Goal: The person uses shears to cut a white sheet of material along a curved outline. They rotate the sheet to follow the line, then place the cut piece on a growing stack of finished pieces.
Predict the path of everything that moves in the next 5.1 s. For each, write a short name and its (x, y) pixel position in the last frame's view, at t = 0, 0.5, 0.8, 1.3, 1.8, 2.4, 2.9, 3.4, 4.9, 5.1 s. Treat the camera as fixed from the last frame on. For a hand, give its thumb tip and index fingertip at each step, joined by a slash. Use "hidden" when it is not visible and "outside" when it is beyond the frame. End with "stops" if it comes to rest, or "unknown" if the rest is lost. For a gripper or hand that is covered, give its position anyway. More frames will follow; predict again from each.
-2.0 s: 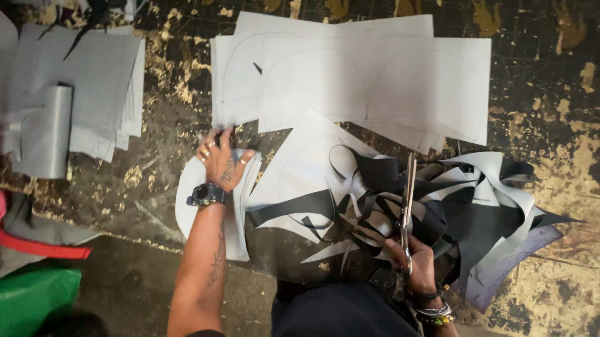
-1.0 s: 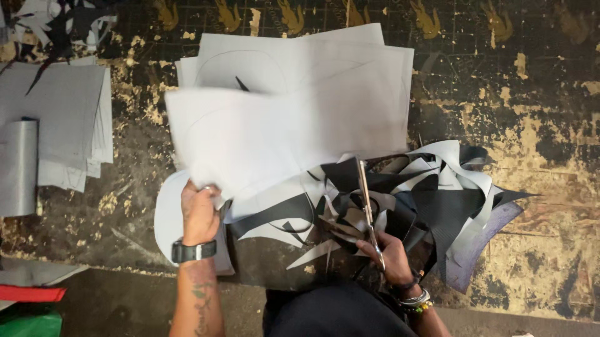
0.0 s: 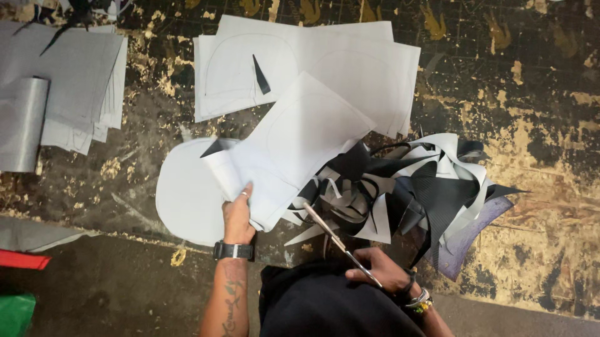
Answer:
large metal shears: (338, 242) (317, 236) (318, 238) (307, 232) (309, 227) (309, 220) (313, 216) (319, 216) (326, 212) (327, 211)
white sheet with curved outline: (255, 176) (225, 153) (214, 160) (207, 174) (210, 171) (216, 170) (235, 174) (253, 177) (245, 177) (247, 177)
left hand: (247, 184)/(245, 181) (224, 162)/(223, 156) (221, 165)/(211, 155) (221, 179)/(205, 166) (226, 178)/(202, 167) (236, 176)/(213, 164) (257, 181)/(248, 167) (272, 188)/(269, 175) (259, 191)/(250, 182) (260, 193)/(250, 184)
right hand: (345, 274)/(358, 273) (335, 260)/(329, 260) (335, 272)/(329, 264) (320, 272)/(322, 259) (316, 267)/(320, 254) (314, 257)/(329, 252) (316, 251)/(325, 246) (317, 245)/(330, 245) (324, 243)/(328, 233) (325, 243)/(336, 239)

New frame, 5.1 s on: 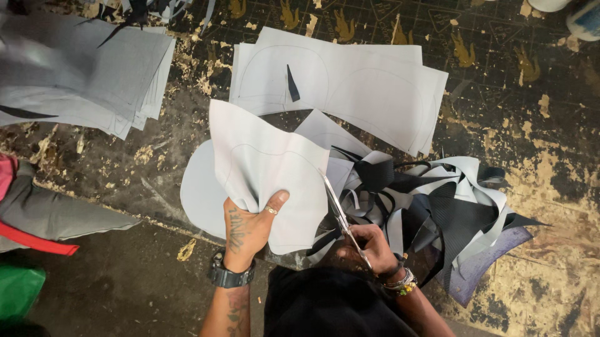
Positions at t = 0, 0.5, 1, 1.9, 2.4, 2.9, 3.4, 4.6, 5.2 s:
large metal shears: (344, 223) (344, 221) (347, 225) (353, 228) (356, 228) (350, 225) (352, 226) (348, 239) (351, 220)
white sheet with curved outline: (274, 178) (284, 189) (287, 190) (289, 198) (292, 197) (292, 198) (289, 203) (323, 197) (308, 178)
left hand: (284, 194)/(275, 185) (290, 210)/(281, 192) (293, 211)/(286, 196) (294, 218)/(289, 197) (285, 207)/(281, 187) (287, 209)/(278, 184) (290, 216)/(281, 201) (286, 184)/(311, 168) (287, 177)/(273, 174)
right hand: (339, 254)/(349, 251) (341, 254)/(343, 240) (348, 263)/(348, 248) (354, 261)/(366, 256) (362, 269)/(354, 247) (352, 259)/(360, 245) (352, 257)/(368, 251) (350, 280)/(357, 276) (343, 253)/(345, 253)

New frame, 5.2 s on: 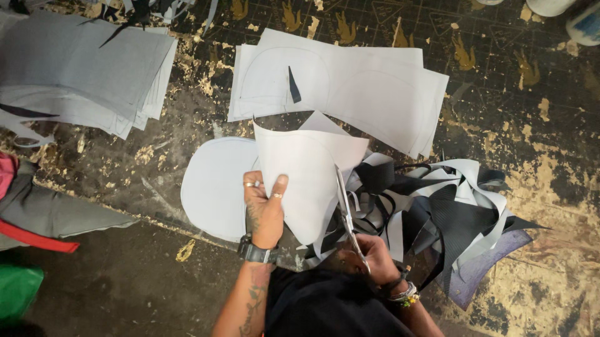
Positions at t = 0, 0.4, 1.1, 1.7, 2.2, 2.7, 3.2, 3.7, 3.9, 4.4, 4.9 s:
large metal shears: (348, 221) (347, 223) (344, 208) (350, 216) (352, 224) (348, 215) (352, 224) (348, 220) (349, 220) (344, 213) (370, 212)
white sheet with curved outline: (305, 180) (302, 180) (301, 190) (298, 193) (290, 194) (293, 200) (294, 206) (296, 218) (295, 222) (298, 227) (267, 183)
left hand: (284, 179)/(270, 175) (289, 183)/(283, 168) (294, 194)/(274, 165) (291, 198)/(276, 169) (277, 190)/(264, 166) (285, 199)/(273, 172) (289, 203)/(282, 175) (295, 216)/(295, 185) (295, 220)/(298, 187) (301, 225)/(310, 194) (236, 180)/(212, 161)
right hand: (340, 254)/(342, 254) (335, 253)/(341, 251) (334, 242)/(334, 230) (340, 246)/(355, 246) (346, 253)/(359, 251) (341, 251)/(350, 240) (347, 251)/(365, 250) (344, 248)/(360, 248) (347, 250)/(361, 247) (342, 248)/(352, 239) (358, 241)/(365, 245)

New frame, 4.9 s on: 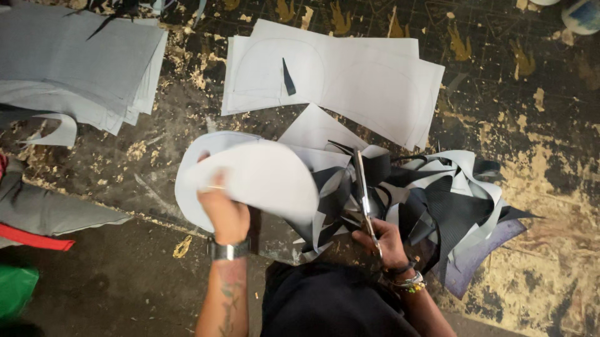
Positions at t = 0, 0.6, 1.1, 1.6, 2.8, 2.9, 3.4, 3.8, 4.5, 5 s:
large metal shears: (367, 206) (359, 216) (353, 230) (351, 231) (343, 225) (344, 220) (356, 219) (356, 231) stops
white sheet with curved outline: (262, 178) (315, 205) (285, 168) (304, 178) (300, 188) (301, 193) (310, 170) (325, 203) (300, 162) (293, 164)
left hand: (232, 175)/(206, 156) (293, 235)/(305, 227) (312, 182)/(306, 184) (320, 195)/(316, 182) (324, 205)/(322, 197) (331, 214)/(330, 204) (279, 193)/(265, 169) (292, 167)/(325, 171) (300, 183)/(293, 169) (305, 187)/(286, 156)
right hand: (355, 235)/(362, 238) (356, 241)/(358, 247) (351, 269)/(351, 265) (350, 266)/(352, 264) (339, 258)/(344, 256) (337, 256)/(347, 256) (350, 249)/(359, 251) (358, 266)/(372, 265) (356, 264)/(360, 262) (356, 268)/(358, 259)

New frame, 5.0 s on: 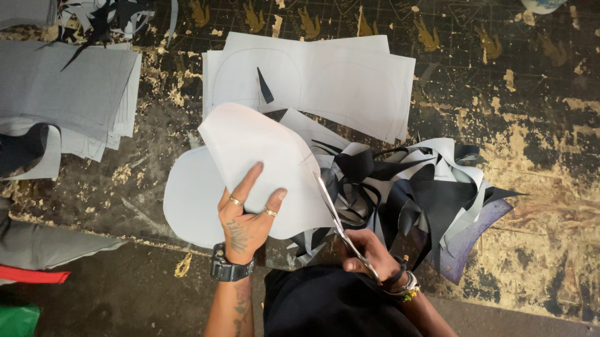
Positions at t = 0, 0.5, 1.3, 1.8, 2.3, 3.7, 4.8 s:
large metal shears: (339, 227) (336, 225) (338, 243) (334, 221) (326, 207) (325, 216) (363, 213)
white sheet with curved outline: (267, 170) (268, 174) (282, 185) (289, 187) (297, 233) (298, 242) (196, 199)
left hand: (283, 192)/(259, 164) (282, 194)/(259, 167) (296, 208)/(272, 184) (258, 234)/(266, 208) (286, 204)/(275, 176) (302, 225)/(297, 193) (272, 214)/(265, 183)
right hand: (343, 266)/(345, 258) (332, 261)/(339, 257) (319, 256)/(325, 259) (346, 265)/(336, 242) (345, 265)/(345, 244) (324, 253)/(329, 246) (353, 240)/(360, 243)

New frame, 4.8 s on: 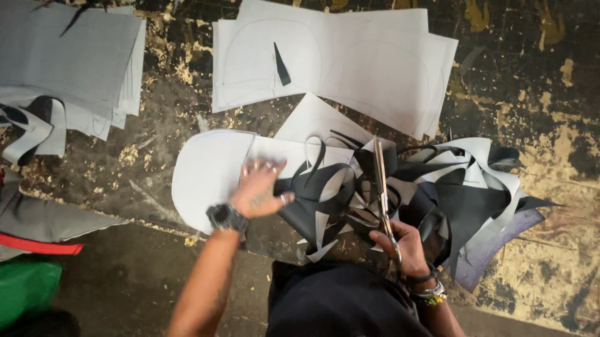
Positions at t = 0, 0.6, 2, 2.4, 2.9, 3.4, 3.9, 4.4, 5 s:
large metal shears: (384, 206) (393, 205) (331, 242) (320, 218) (327, 217) (327, 219) (327, 220) (328, 221) (339, 223)
white sheet with curved outline: (286, 157) (319, 187) (241, 157) (252, 161) (222, 145) (202, 142) (203, 144) stops
left hand: (288, 198)/(282, 163) (280, 193)/(287, 191) (270, 178)/(245, 148) (257, 188)/(253, 169) (253, 169)/(239, 141) (250, 169)/(236, 139) stops
right hand: (371, 233)/(377, 237) (376, 235)/(379, 238) (344, 283)/(330, 261) (325, 249)/(304, 240) (329, 251)/(320, 236) (325, 255)/(320, 244) (327, 255)/(321, 248) (326, 253)/(322, 248) (329, 254)/(335, 257)

